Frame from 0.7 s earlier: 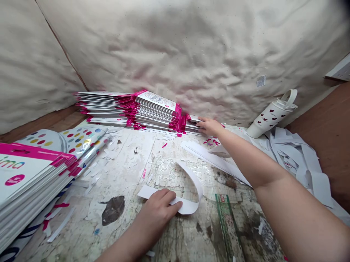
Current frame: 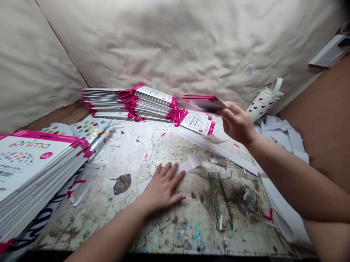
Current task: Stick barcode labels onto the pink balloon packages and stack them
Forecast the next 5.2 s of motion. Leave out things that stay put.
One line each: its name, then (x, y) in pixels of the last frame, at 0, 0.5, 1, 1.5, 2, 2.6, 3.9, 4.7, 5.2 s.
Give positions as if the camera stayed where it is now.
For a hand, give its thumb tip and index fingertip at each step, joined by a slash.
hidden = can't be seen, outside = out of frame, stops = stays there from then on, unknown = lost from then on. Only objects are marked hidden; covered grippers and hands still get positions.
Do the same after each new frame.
bundle of pink balloon packages: (202, 102) (258, 130) (229, 202) (222, 166) (200, 145) (196, 143) (203, 192) stops
white paper band: (179, 168) (166, 171) (164, 167) (178, 171) (193, 176) stops
long strip of barcode labels: (276, 196) (276, 196) (276, 196) (276, 196) (276, 196) (276, 196) (277, 188) (276, 143) (336, 100)
left hand: (185, 198)/(185, 174) (211, 188)/(202, 166) (201, 193)/(204, 177) (199, 151)/(203, 149) (190, 142)/(183, 126) (188, 149)/(181, 134) (214, 185)/(221, 170) (313, 137)/(299, 134) outside
right hand: (223, 118)/(213, 116) (281, 150)/(270, 142) (249, 193)/(251, 204) (256, 170)/(257, 180) (206, 151)/(205, 136) (200, 157)/(202, 138) (290, 170)/(296, 168) (284, 163)/(282, 144) (302, 118)/(298, 118)

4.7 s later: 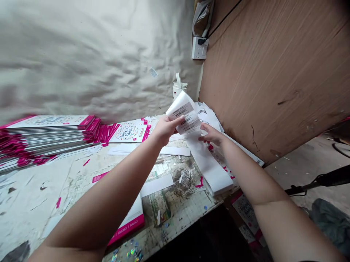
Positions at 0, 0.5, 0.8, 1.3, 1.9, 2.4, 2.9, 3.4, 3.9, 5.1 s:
long strip of barcode labels: (190, 127) (188, 88) (208, 102) (195, 150) (172, 133) (198, 147) (204, 156) (201, 160) (201, 166) (179, 184)
left hand: (186, 118)/(184, 118) (176, 75)/(183, 71) (186, 101)/(204, 102) (173, 118)/(178, 116) (152, 123)/(164, 115) (187, 137)/(186, 127) (196, 133)/(199, 135) (196, 135)/(197, 136) (199, 140)/(199, 142) (163, 153)/(168, 150)
right hand: (198, 140)/(196, 126) (188, 104)/(188, 104) unknown

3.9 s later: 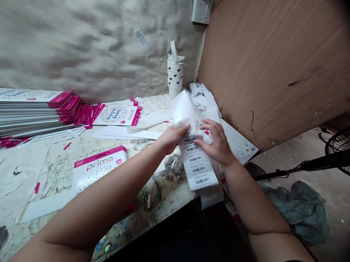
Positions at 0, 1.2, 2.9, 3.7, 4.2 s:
white paper band: (52, 205) (52, 205) (52, 205) (34, 219) (68, 194)
long strip of barcode labels: (194, 153) (168, 172) hidden (183, 136) (183, 136)
small barcode label: hidden (206, 121) hidden (145, 142) (108, 142)
left hand: (193, 124)/(193, 127) (152, 138)/(158, 135) (166, 111)/(160, 107) (49, 217)/(35, 221) (69, 191)/(67, 194)
right hand: (199, 138)/(200, 135) (197, 150)/(206, 121) unknown

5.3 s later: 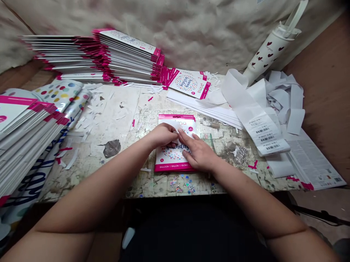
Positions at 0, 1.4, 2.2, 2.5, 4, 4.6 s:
bundle of pink balloon packages: (177, 144) (177, 144) (183, 129) (184, 132) outside outside
white paper band: (177, 133) (172, 138) (177, 136) (180, 139) outside outside
small barcode label: (180, 130) (182, 138) (191, 135) (191, 139) outside outside
left hand: (179, 138)/(179, 139) (189, 165)/(183, 146) (172, 150)/(164, 132) (176, 155)/(174, 143) (83, 164)/(82, 148) (152, 145)/(158, 140)
right hand: (185, 152)/(180, 129) (187, 137)/(191, 134) (198, 148)/(202, 128) (198, 160)/(194, 142) (201, 112)/(202, 105) (203, 106)/(200, 107)

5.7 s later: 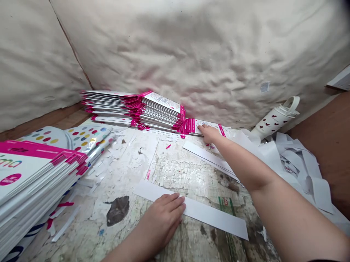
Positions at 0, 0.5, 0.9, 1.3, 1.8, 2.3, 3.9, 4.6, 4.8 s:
bundle of pink balloon packages: (207, 128) (223, 115) (206, 158) (217, 166) (221, 180) (180, 184) (163, 216) outside outside
white paper band: (191, 208) (192, 234) stops
left hand: (179, 217)/(188, 208) (173, 205)/(183, 190) (195, 163)/(191, 149) (213, 174)/(196, 138) (200, 178)/(202, 174) (171, 175)/(171, 160) unknown
right hand: (205, 138)/(198, 130) (237, 121)/(225, 118) (243, 166)/(235, 152) (224, 175)/(228, 146) (265, 187)/(261, 176) (301, 234)/(292, 217) (205, 189)/(191, 188) outside/(290, 255) outside/(288, 250)

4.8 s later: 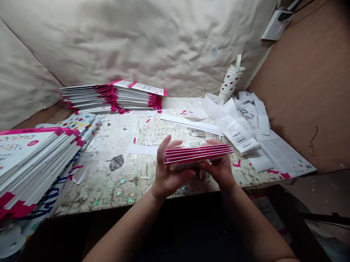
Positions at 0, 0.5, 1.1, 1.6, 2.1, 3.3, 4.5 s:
long strip of barcode labels: (236, 132) (236, 132) (236, 132) (227, 119) (242, 124) (249, 122) (219, 133)
bundle of pink balloon packages: (198, 155) (201, 154) (186, 156) (177, 154) stops
small barcode label: hidden hidden hidden hidden hidden (246, 126) (200, 128)
left hand: (192, 171)/(168, 136) (188, 158)/(189, 150) (154, 167)/(153, 156) (154, 154)/(155, 147) (233, 118)/(236, 122) (232, 119)/(234, 120) (148, 159)/(143, 158)
right hand: (200, 166)/(209, 144) (212, 158)/(214, 151) (190, 149)/(190, 143) (226, 123)/(230, 116) (243, 127)/(241, 119) (248, 133)/(250, 124) (209, 150)/(204, 130)

